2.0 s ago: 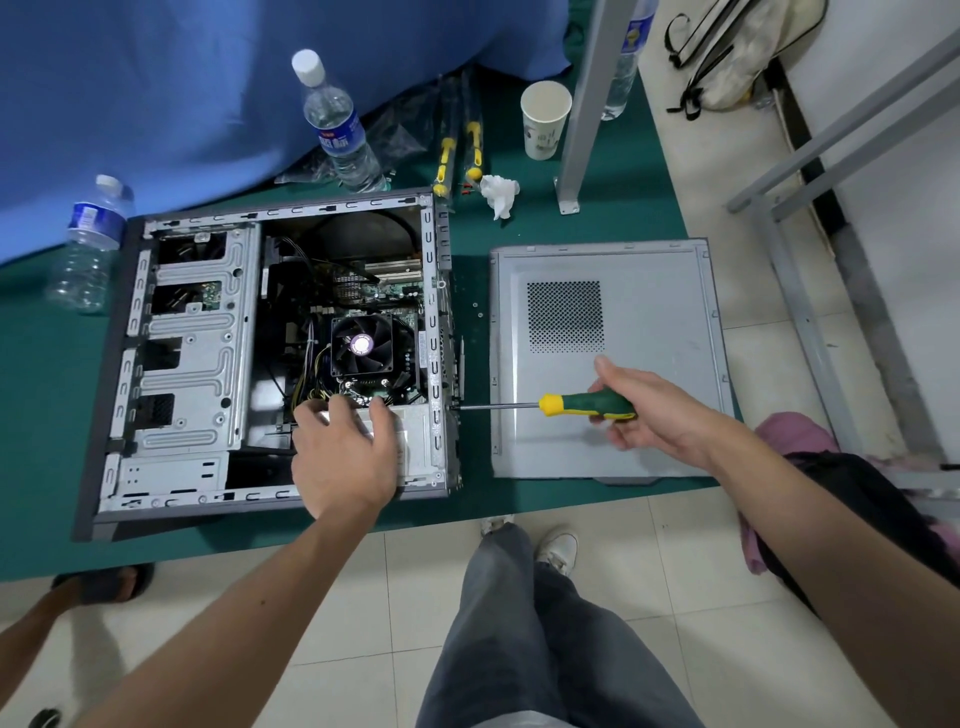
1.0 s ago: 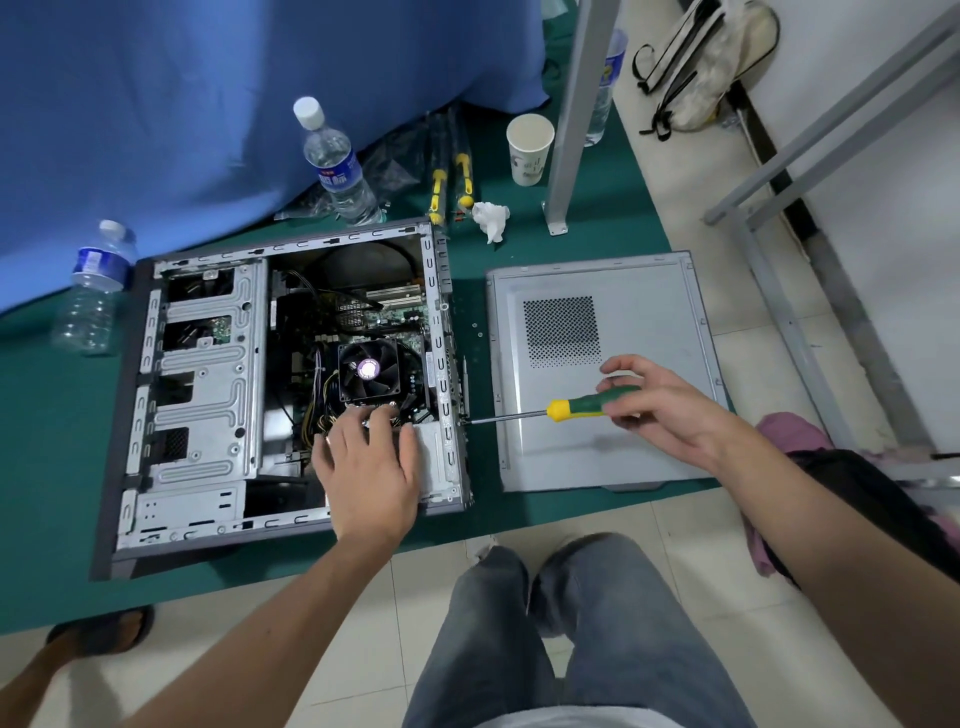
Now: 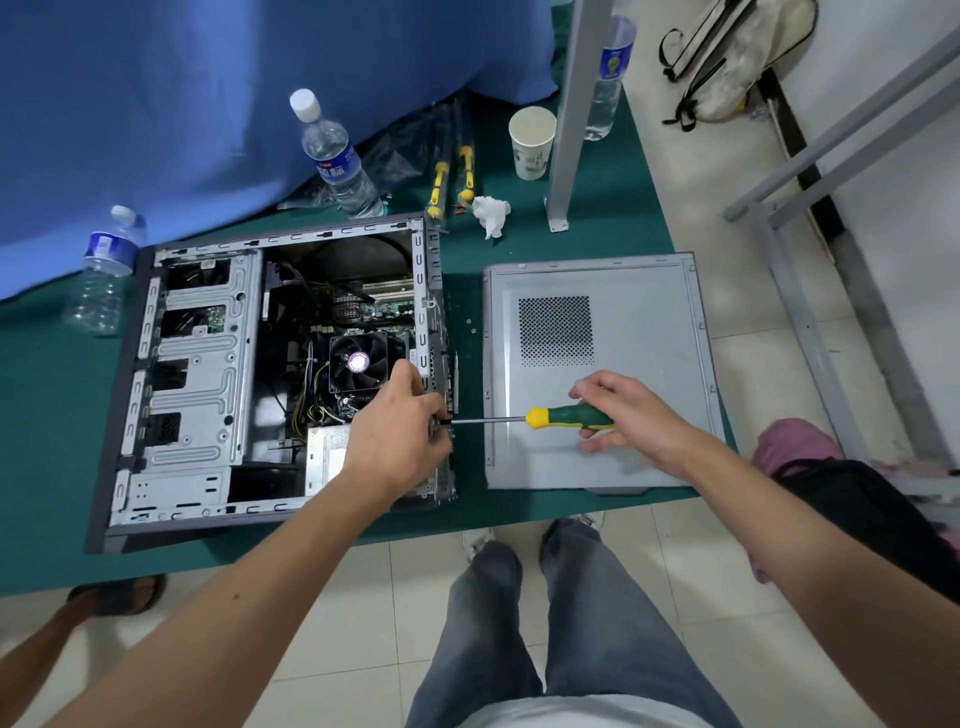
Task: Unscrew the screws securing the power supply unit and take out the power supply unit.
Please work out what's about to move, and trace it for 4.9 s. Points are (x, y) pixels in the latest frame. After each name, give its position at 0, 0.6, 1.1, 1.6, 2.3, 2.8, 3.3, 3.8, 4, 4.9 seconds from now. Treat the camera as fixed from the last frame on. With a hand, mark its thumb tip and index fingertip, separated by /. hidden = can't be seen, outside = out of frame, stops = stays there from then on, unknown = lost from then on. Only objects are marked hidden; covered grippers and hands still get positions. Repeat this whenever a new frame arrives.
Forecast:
green and yellow screwdriver: (538, 417) (563, 386) (489, 348) (491, 322) (494, 333) (535, 448) (536, 494) stops
small silver screw: (447, 422) (456, 399) (464, 378) hidden hidden hidden hidden hidden hidden hidden
left hand: (443, 427)/(439, 414) (448, 381)/(458, 375) (459, 377)/(469, 383) (399, 366)/(390, 361) (408, 382)/(393, 403) (431, 404)/(401, 442) stops
right hand: (571, 395)/(571, 401) (568, 421)/(554, 407) (467, 382)/(470, 383) (485, 346)/(486, 361) (481, 364)/(483, 369) (558, 453)/(550, 451) (551, 481)/(547, 487) stops

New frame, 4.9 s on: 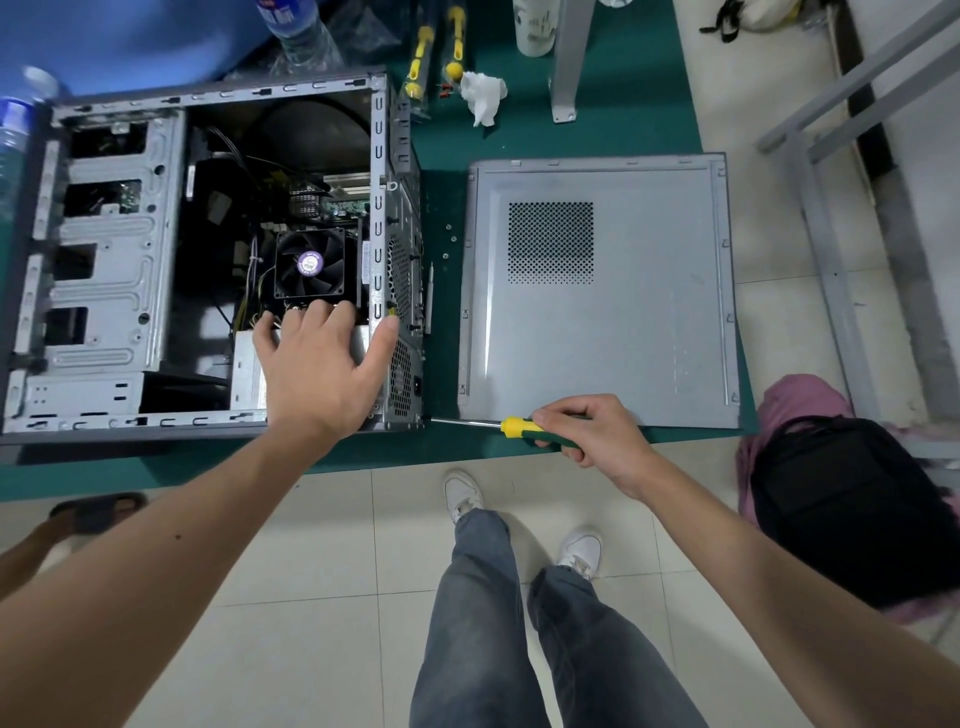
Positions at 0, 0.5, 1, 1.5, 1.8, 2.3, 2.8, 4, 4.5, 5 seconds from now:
green and yellow screwdriver: (513, 428) (513, 411) (513, 419) (514, 415) (513, 418) (512, 408) stops
left hand: (384, 314)/(347, 362) (383, 314)/(349, 360) (384, 315)/(350, 359) (384, 315)/(349, 361) (383, 314)/(350, 361) (384, 314)/(348, 363) (384, 314)/(348, 362) (382, 316)/(350, 362) (384, 317)/(354, 331) (385, 320)/(355, 317)
right hand: (534, 415)/(531, 421) (523, 382)/(537, 416) (535, 382)/(538, 419) (528, 418)/(534, 403) (528, 410)/(538, 421) (549, 367)/(544, 378) (551, 381)/(552, 384) (542, 387)/(550, 370) (543, 375)/(550, 391) (551, 388)/(556, 374)

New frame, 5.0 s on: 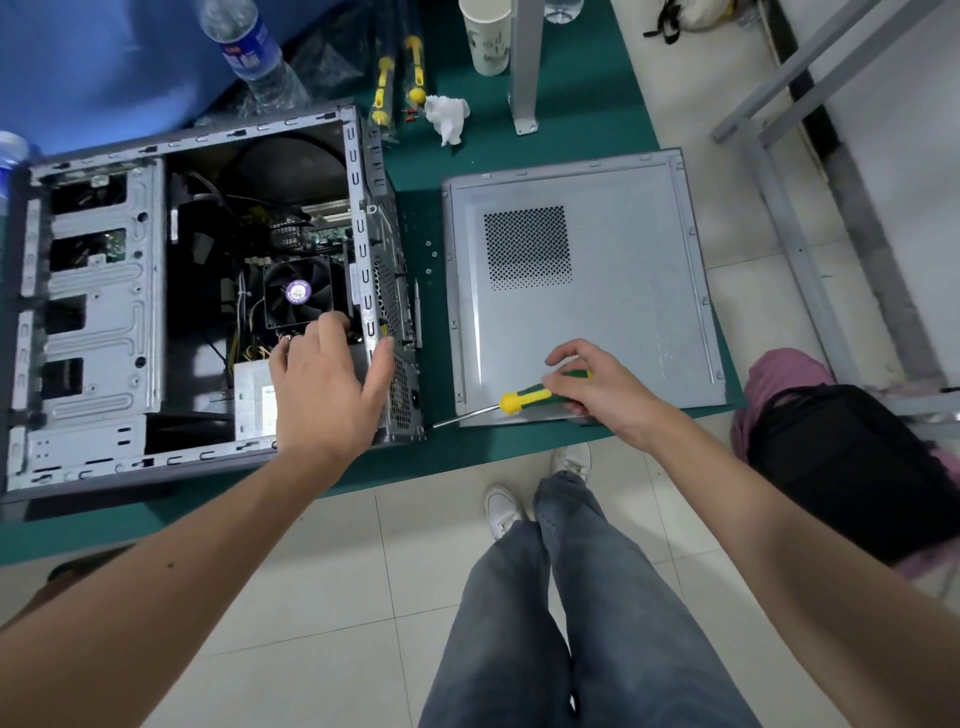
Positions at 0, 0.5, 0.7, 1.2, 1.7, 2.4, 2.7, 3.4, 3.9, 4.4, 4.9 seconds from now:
green and yellow screwdriver: (511, 402) (513, 406) (512, 406) (511, 401) (516, 406) (566, 306) (526, 276) (449, 248) (458, 246) (512, 356) (508, 375)
small silver screw: (432, 426) (433, 427) (433, 427) (431, 426) (433, 426) (457, 361) (471, 321) hidden hidden hidden hidden
left hand: (379, 337)/(349, 338) (381, 335)/(346, 319) (409, 341)/(407, 316) (420, 416)/(431, 402) (428, 427)/(424, 416) (477, 314)/(476, 337) (472, 320)/(474, 334) (348, 283)/(343, 319) (351, 284)/(345, 328) (357, 284)/(346, 357) (362, 303)/(351, 362)
right hand: (544, 385)/(547, 371) (542, 394)/(545, 374) (543, 379)/(547, 379) (549, 385)/(545, 369) (556, 406)/(550, 373) (573, 337)/(560, 331) (479, 326)/(485, 324) (447, 272)/(456, 286) (450, 276)/(455, 285) (523, 394)/(522, 368) (522, 371)/(520, 374)

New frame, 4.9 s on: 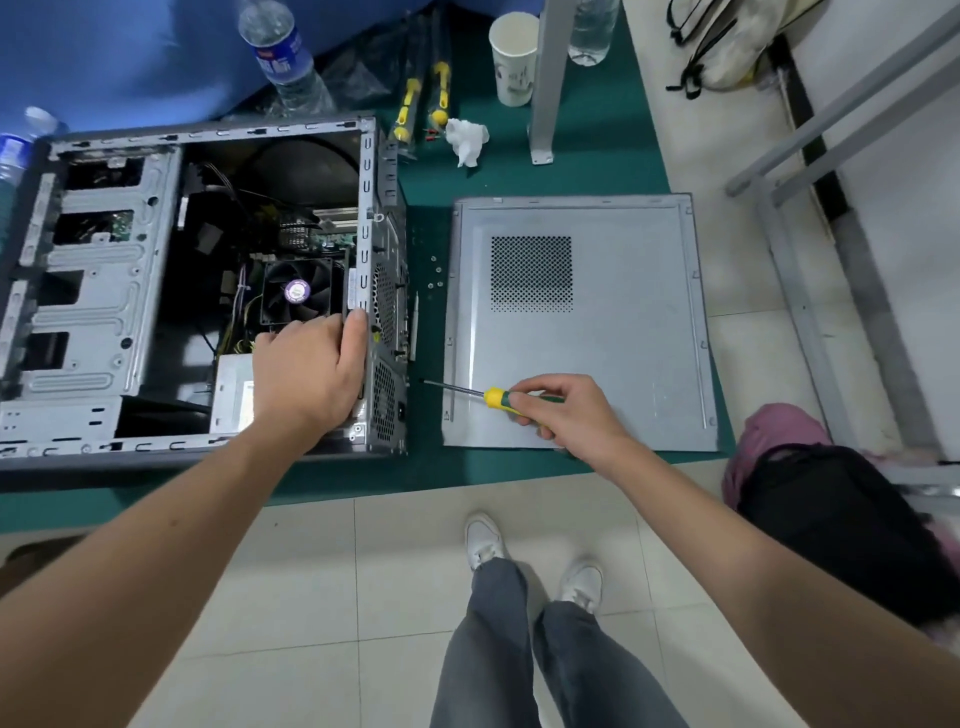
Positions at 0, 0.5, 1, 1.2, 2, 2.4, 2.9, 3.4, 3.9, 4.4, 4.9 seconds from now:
green and yellow screwdriver: (497, 398) (493, 397) (491, 392) (491, 387) (490, 383) (490, 388) (493, 386) (492, 385) (492, 369) stops
right hand: (511, 395)/(509, 398) (508, 394)/(506, 395) (506, 388)/(504, 389) (508, 384)/(504, 386) (507, 379)/(504, 381) (505, 384)/(501, 386) (510, 382)/(504, 384) (508, 380)/(504, 382) (501, 350)/(504, 368) (502, 367)/(513, 364) (528, 325)/(529, 342)

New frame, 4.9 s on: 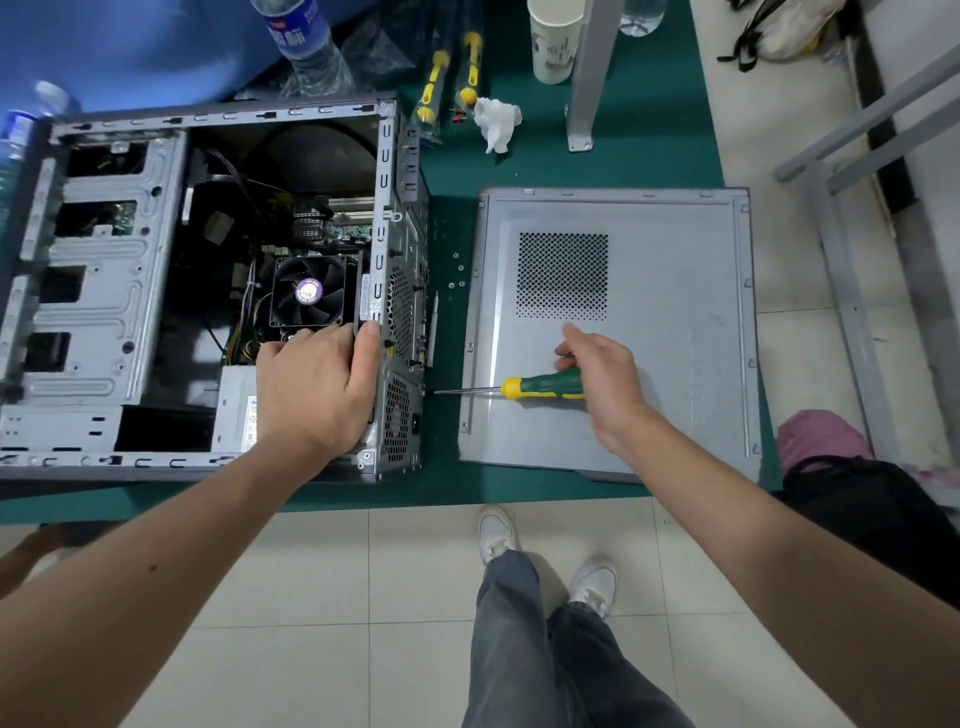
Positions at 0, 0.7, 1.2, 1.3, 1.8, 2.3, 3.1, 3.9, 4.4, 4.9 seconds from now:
green and yellow screwdriver: (513, 389) (515, 389) (513, 384) (514, 378) (516, 380) (516, 384) (517, 381) (517, 381) (532, 387) (564, 362)
small silver screw: (429, 392) (430, 392) (431, 391) (431, 390) (431, 392) (433, 391) (434, 391) (432, 390) (434, 390) (440, 330)
left hand: (368, 320)/(358, 377) (366, 322)/(357, 377) (368, 321)/(359, 378) (369, 322)/(359, 377) (369, 321)/(357, 379) (369, 323)/(356, 379) (368, 321)/(358, 377) (367, 322)/(358, 380) (369, 324)/(359, 382) (372, 325)/(361, 317)
right hand: (558, 336)/(558, 354) (545, 357)/(562, 384) (551, 357)/(558, 367) (549, 372)/(554, 348) (547, 353)/(551, 355) (545, 351)/(553, 365) (549, 349)/(557, 363) (547, 354)/(552, 363) (572, 388)/(565, 374) (614, 369)/(599, 362)

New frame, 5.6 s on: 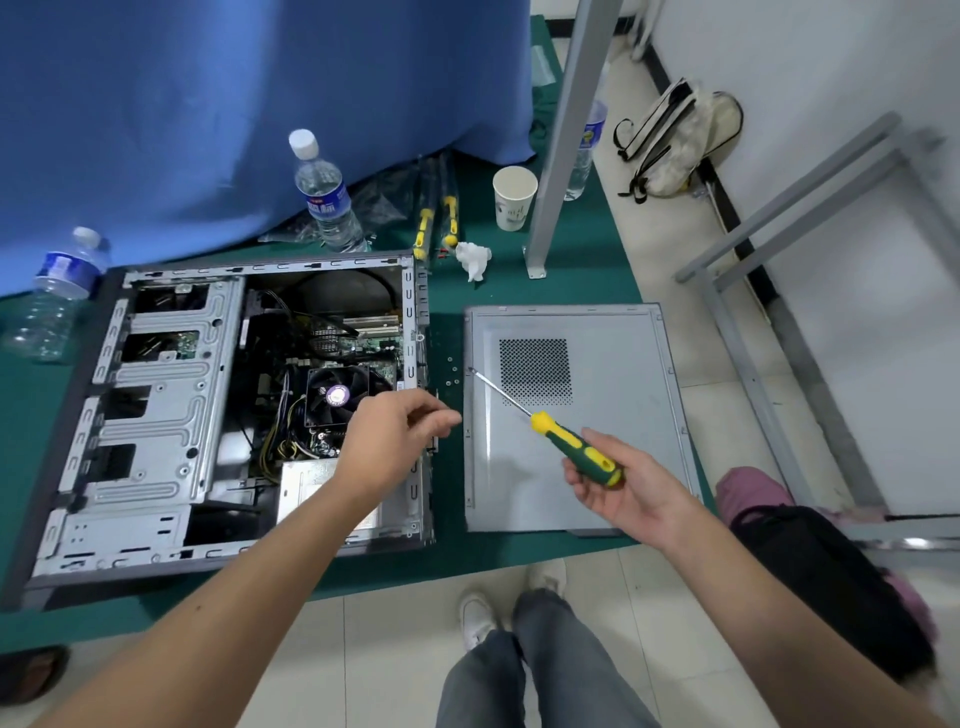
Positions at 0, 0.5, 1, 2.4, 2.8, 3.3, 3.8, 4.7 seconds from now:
green and yellow screwdriver: (545, 425) (505, 376) (473, 366) (537, 539) (533, 537) (532, 532) (530, 514) (528, 504)
left hand: (457, 412)/(453, 419) (474, 385)/(482, 432) (402, 385)/(386, 422) (402, 444)/(389, 475) stops
right hand: (569, 445)/(554, 450) (471, 414)/(477, 414) (464, 388)/(468, 399) (553, 537)/(545, 532) (549, 533)/(541, 528) (551, 527)/(539, 523) (540, 493)/(544, 519) (556, 481)/(567, 489)

